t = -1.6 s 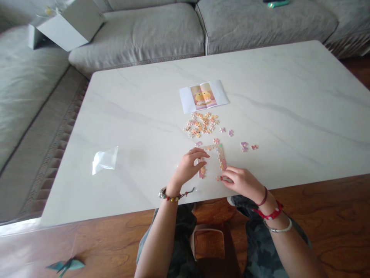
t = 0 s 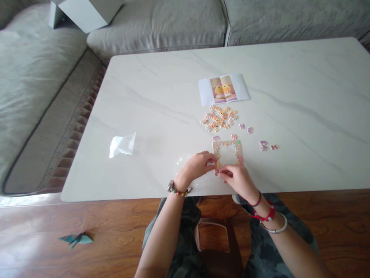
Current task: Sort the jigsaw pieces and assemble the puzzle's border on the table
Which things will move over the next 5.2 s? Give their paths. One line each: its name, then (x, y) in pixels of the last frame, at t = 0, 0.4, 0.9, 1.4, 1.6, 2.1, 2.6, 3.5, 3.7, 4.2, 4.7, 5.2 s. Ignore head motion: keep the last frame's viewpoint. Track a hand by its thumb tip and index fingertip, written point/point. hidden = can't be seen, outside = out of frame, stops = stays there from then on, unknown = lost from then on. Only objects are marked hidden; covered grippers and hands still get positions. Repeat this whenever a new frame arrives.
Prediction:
reddish-pink jigsaw piece: (274, 147) (274, 147) (274, 147) (274, 147) (274, 146) (273, 146) (260, 145) (225, 181) (232, 176) (246, 172) (238, 172) (242, 172)
left hand: (214, 167)/(218, 165) (217, 171)/(217, 164) (218, 172)/(217, 165) (217, 172)/(216, 165) (218, 157)/(217, 155) (218, 135)/(217, 136) (217, 138)/(218, 140) (214, 164)/(216, 164) (215, 164)/(217, 163) (216, 162)/(219, 162) (240, 175)/(237, 169) (240, 174)/(236, 172)
right hand: (220, 173)/(218, 176) (221, 173)/(219, 176) (222, 173)/(220, 177) (244, 158)/(240, 158) (267, 144)/(264, 144) (274, 147)/(274, 144) (262, 146)/(260, 147) (226, 179)/(224, 178) (233, 176)/(231, 175) (248, 172)/(248, 171) (238, 173)/(235, 158) (243, 176)/(241, 172)

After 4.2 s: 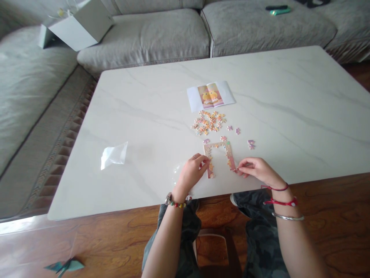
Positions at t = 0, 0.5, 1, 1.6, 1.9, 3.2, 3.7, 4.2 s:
reddish-pink jigsaw piece: (236, 171) (228, 171) (231, 170) stops
left hand: (208, 164)/(211, 164) (230, 174)/(228, 168) (231, 174)/(228, 172) (228, 169)/(235, 167) (230, 170)/(234, 168) (231, 170)/(233, 168) (230, 169)/(233, 168) (218, 150)/(219, 148)
right hand: (239, 170)/(239, 170) (228, 172)/(225, 159) (234, 175)/(232, 172) (238, 173)/(233, 173) (237, 175)/(232, 174) (235, 174)/(232, 171) (235, 172)/(231, 173) (263, 144)/(261, 143)

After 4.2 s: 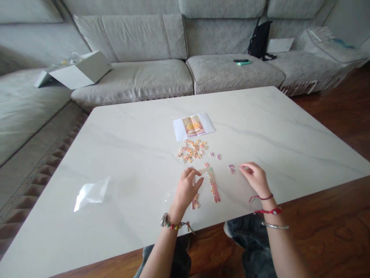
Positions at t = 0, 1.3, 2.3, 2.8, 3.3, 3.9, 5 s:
light pink jigsaw piece: (206, 165) (206, 165) (206, 165) (207, 166) (219, 190) (221, 203) (219, 206)
left hand: (201, 179)/(202, 177) (188, 170)/(191, 169) (186, 172)/(189, 171) (185, 173)/(189, 173) (181, 185)/(184, 180) (196, 200)/(199, 190) (195, 199)/(195, 183)
right hand: (241, 169)/(240, 168) (233, 166)/(232, 166) (207, 164)/(206, 166) (207, 166)/(207, 167) (220, 189)/(220, 189) (222, 205)/(223, 205) (221, 205)/(217, 205)

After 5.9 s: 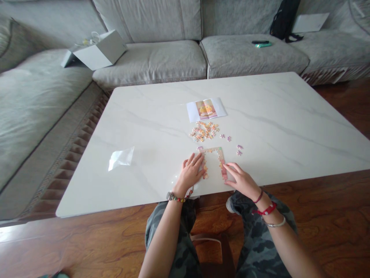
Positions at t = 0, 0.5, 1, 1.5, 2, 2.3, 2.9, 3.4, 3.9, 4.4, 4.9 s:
light pink jigsaw piece: (225, 178) (226, 175) (225, 174) (226, 175) (226, 174) (226, 174) (226, 169) stops
left hand: (204, 170)/(204, 156) (204, 167)/(204, 155) (203, 167)/(204, 155) (203, 166)/(203, 154) (219, 176)/(228, 171) (217, 175)/(228, 171) (216, 175)/(226, 173) (216, 173)/(225, 173) (210, 167)/(225, 162) (181, 153)/(185, 149) (187, 155)/(190, 150)
right hand: (228, 181)/(223, 164) (226, 176)/(221, 165) (228, 176)/(222, 167) (229, 178)/(225, 171) (227, 177)/(228, 177) (227, 178)/(226, 178) (230, 172)/(226, 173) (244, 167)/(238, 164) (243, 147)/(241, 144) (242, 148)/(241, 148) (241, 162)/(241, 159)

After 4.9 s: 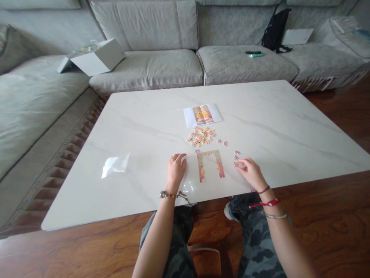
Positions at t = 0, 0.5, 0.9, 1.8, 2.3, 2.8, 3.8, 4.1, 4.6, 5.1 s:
purple jigsaw piece: (237, 153) (237, 153) (237, 153) (237, 153) (237, 153) (236, 151) (226, 182) stops
left hand: (184, 161)/(187, 156) (194, 150)/(195, 147) (193, 150)/(195, 151) (217, 180)/(223, 176) (217, 181)/(222, 176) (217, 179)/(222, 175) (219, 182)/(226, 179) (216, 185)/(228, 180) stops
right hand: (238, 167)/(237, 164) (236, 166)/(236, 166) (224, 185)/(224, 185) (223, 182)/(220, 182) (224, 183)/(222, 183) (236, 151)/(234, 148) (226, 182)/(226, 184) (227, 181)/(225, 182) (228, 182)/(223, 182) (227, 188)/(222, 182)

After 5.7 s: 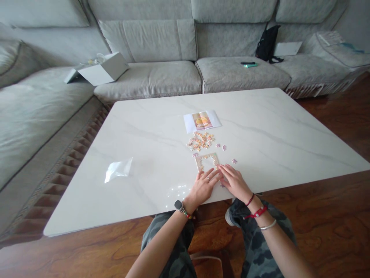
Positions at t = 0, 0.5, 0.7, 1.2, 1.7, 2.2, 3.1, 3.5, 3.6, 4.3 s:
left hand: (214, 184)/(221, 176) (199, 176)/(201, 163) (200, 173)/(200, 158) (200, 172)/(200, 158) (193, 155)/(193, 153) (194, 155)/(194, 156) (190, 156)/(191, 155) stops
right hand: (223, 180)/(218, 168) (223, 176)/(215, 164) (220, 173)/(213, 156) (219, 172)/(212, 158) (225, 160)/(221, 151) (231, 154)/(227, 150) (234, 149)/(232, 147) (232, 152)/(230, 148) (229, 151)/(227, 145) (224, 150)/(222, 144)

